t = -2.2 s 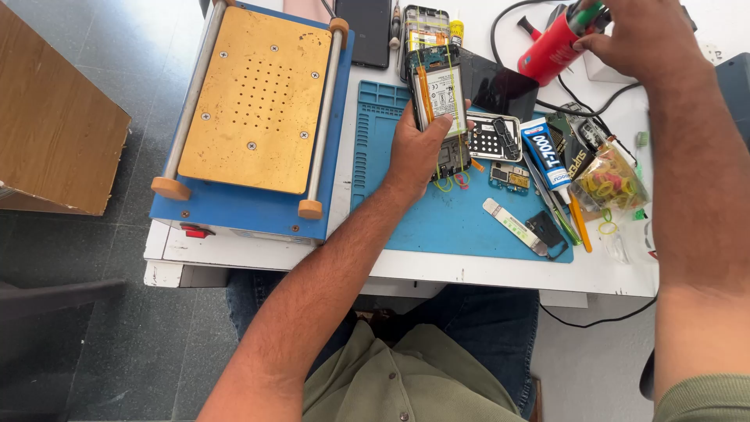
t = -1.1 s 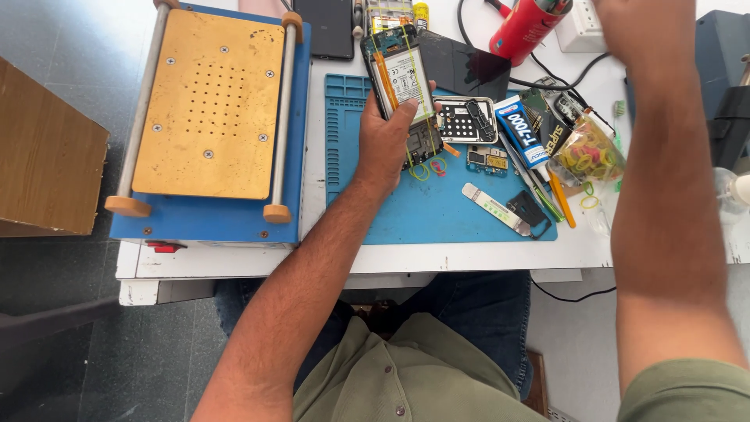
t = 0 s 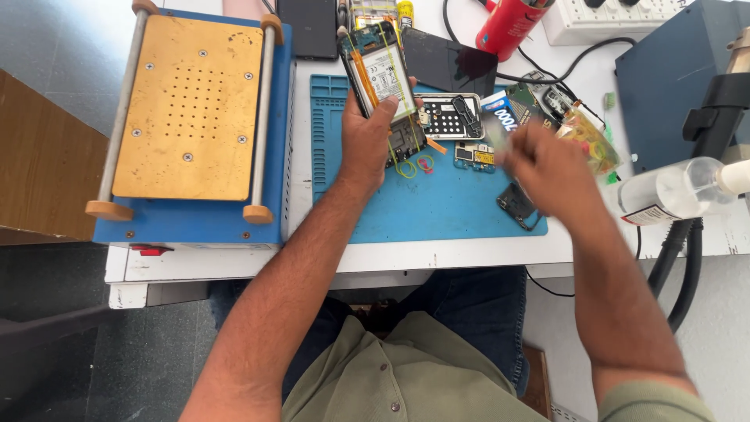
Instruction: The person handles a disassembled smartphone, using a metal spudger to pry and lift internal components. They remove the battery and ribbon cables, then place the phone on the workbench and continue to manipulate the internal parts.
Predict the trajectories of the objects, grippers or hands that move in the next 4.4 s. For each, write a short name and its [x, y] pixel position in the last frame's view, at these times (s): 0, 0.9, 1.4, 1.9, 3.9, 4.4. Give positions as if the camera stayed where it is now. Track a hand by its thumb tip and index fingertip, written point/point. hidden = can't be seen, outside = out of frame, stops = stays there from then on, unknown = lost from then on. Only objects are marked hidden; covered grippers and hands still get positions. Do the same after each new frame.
flat metal spudger: [498, 138] outside hidden hidden hidden outside
left hand: [393, 98]/[391, 76] [406, 104]/[406, 78] [404, 105]/[404, 78] stops
right hand: [498, 155]/[510, 151] outside unknown

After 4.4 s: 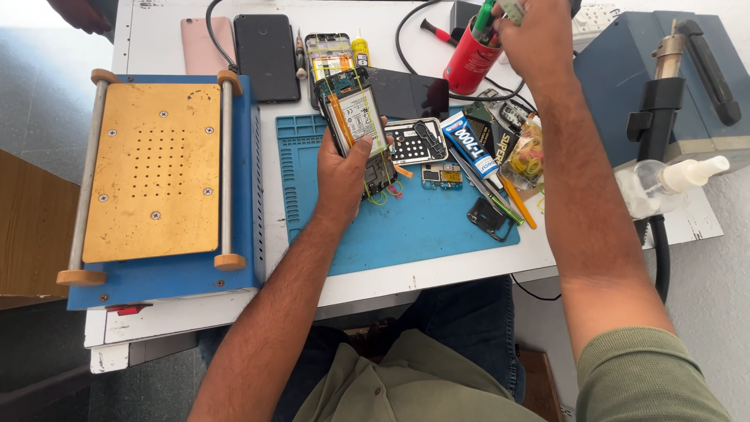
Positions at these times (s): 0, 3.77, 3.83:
blue-handled tool: hidden [446, 60] [441, 75]
right hand: [493, 15]/[495, 2] [476, 25]/[481, 14] [465, 35]/[471, 22]

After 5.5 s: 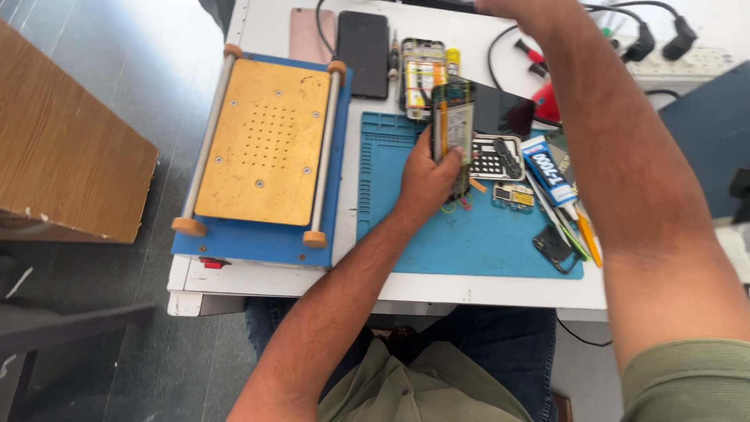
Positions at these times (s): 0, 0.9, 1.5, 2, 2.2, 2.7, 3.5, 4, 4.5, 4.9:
opened smartphone with white battery: [454, 135] [450, 134] [452, 142] [457, 160] [455, 162] [453, 162] [451, 160] [454, 158] [457, 156] [461, 158]
yellow-green rubber band: hidden hidden [438, 146] [443, 163] [440, 163] [438, 164] [436, 159] [439, 160] [443, 158] [448, 159]
left hand: [459, 149]/[458, 126] [456, 147]/[455, 125] [460, 151]/[460, 128] [461, 160]/[469, 140] [458, 163]/[465, 143] [456, 162]/[460, 144] [436, 144]/[466, 140] [436, 142]/[471, 140] [453, 174]/[464, 133] [459, 186]/[470, 137]
right hand: [483, 29]/[479, 20] outside/[510, 5] [472, 234]/[469, 228] [467, 236]/[465, 231] [462, 237]/[461, 232] [461, 237]/[459, 234] [463, 234]/[461, 230] [464, 233]/[463, 230] [468, 229]/[467, 226] [469, 229]/[469, 227]

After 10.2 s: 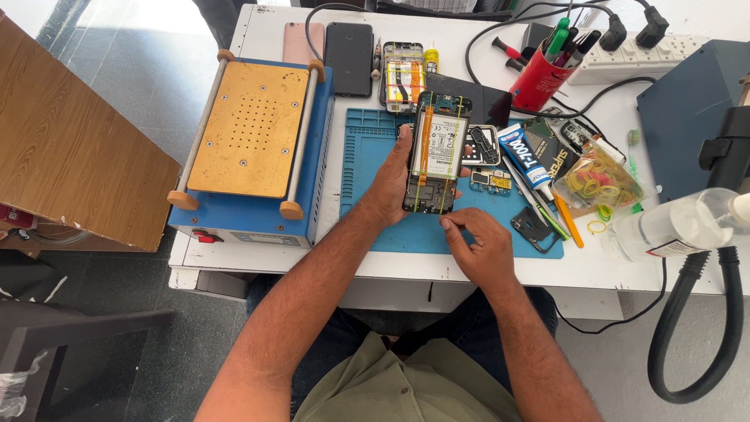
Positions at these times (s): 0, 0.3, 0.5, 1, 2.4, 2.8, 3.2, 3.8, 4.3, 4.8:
opened smartphone with white battery: [437, 152] [437, 152] [440, 151] [440, 160] [460, 192] [459, 186] [461, 186] [462, 204] [446, 168] [408, 133]
green rubber band: hidden hidden hidden hidden [467, 207] [476, 181] [478, 177] [480, 159] [501, 151] [464, 180]
yellow-green rubber band: hidden hidden hidden hidden hidden hidden hidden hidden [461, 174] [425, 132]
yellow-green rubber band: [424, 152] [424, 152] [427, 151] [429, 161] [452, 186] [448, 181] [450, 181] [453, 197] [434, 165] [397, 135]
left hand: [403, 126]/[453, 129] [404, 127]/[453, 130] [418, 132]/[456, 133] [426, 138]/[463, 149] [464, 170]/[478, 176] [460, 164]/[476, 163] [461, 165]/[475, 159] [467, 185]/[477, 162] [440, 142]/[464, 137] [379, 116]/[417, 104]
right hand: [444, 221]/[443, 221] [447, 220]/[446, 219] [454, 213]/[454, 208] [444, 195]/[448, 185] [479, 196]/[491, 194] [498, 167]/[502, 142] [498, 154]/[495, 144] [503, 153]/[492, 144] [513, 151]/[502, 139] [450, 186]/[447, 179]

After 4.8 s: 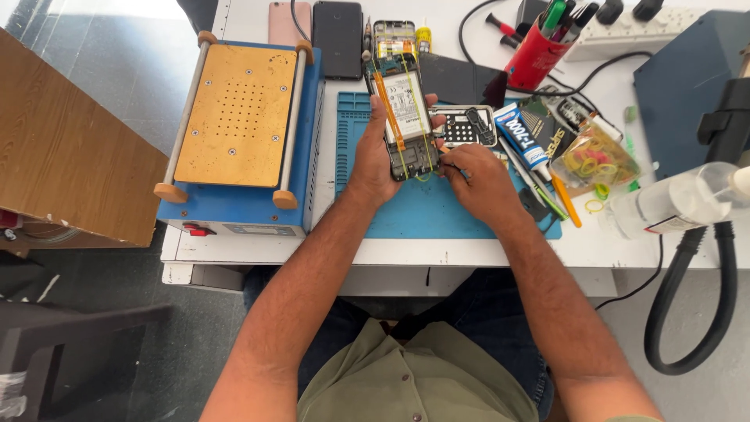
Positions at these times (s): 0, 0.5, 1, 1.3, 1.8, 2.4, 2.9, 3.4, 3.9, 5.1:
opened smartphone with white battery: [402, 116] [410, 117] [407, 126] [402, 130] [432, 155] [411, 137] [411, 122] [451, 178] [446, 148] [453, 140]
green rubber band: [461, 163] [426, 192] [426, 192] [426, 192] [426, 192] [426, 192] [426, 192] hidden hidden hidden
yellow-green rubber band: [420, 115] [428, 113] [437, 138] [436, 139] [470, 119] [453, 163] [440, 197] stops
yellow-green rubber band: [390, 118] [400, 121] [400, 133] [394, 135] [420, 155] [398, 139] [402, 128] [459, 194] [462, 145] [479, 142]
left hand: [371, 99]/[411, 85] [427, 126]/[420, 90] [423, 133]/[422, 105] [415, 133]/[423, 112] [437, 157]/[455, 136] [396, 111]/[425, 96] [372, 106]/[416, 89] [418, 129]/[468, 174] [424, 130]/[465, 148] [453, 164]/[460, 161]
right hand: [446, 169]/[443, 162] [441, 160]/[443, 150] [446, 164]/[448, 169] [451, 163]/[453, 175] [481, 135]/[476, 148] [454, 158]/[459, 165] [455, 156]/[448, 151] [503, 129]/[489, 133] [484, 137]/[487, 137] [495, 139]/[499, 139]

